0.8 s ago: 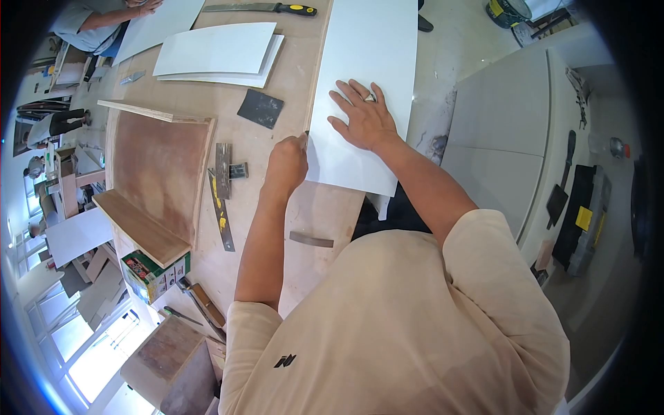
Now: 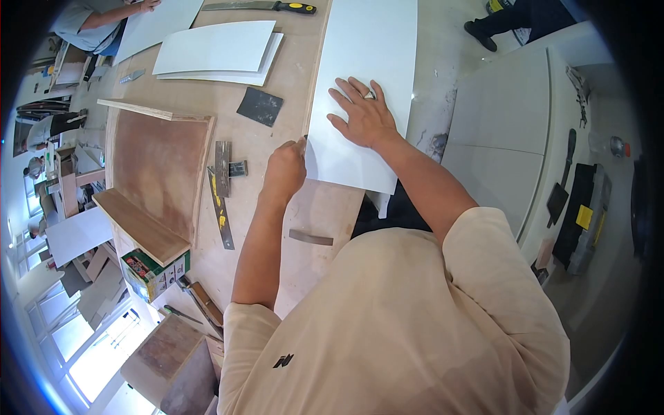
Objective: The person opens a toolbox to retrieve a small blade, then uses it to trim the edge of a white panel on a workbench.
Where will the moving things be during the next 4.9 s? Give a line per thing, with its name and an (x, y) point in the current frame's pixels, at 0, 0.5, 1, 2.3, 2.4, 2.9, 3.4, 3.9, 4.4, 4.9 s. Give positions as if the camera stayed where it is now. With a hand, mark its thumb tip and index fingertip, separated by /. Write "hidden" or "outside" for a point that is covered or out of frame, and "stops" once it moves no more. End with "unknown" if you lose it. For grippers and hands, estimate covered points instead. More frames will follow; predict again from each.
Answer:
small dark blade: (305, 139) (304, 143) (303, 149) (302, 163) (302, 165) (300, 175) (265, 230) (261, 269) (286, 201) (326, 150)
long white panel: (365, 83) (365, 83) (365, 83) (365, 83) (365, 83) (365, 83) (365, 83) (362, 67) stops
left hand: (300, 150)/(304, 143) (297, 157)/(303, 147) (296, 162)/(302, 153) (295, 179)/(301, 168) (294, 181)/(300, 169) (293, 192)/(299, 181) (265, 244)/(261, 228) (266, 281)/(254, 269) (294, 217)/(274, 204) (333, 164)/(313, 153)

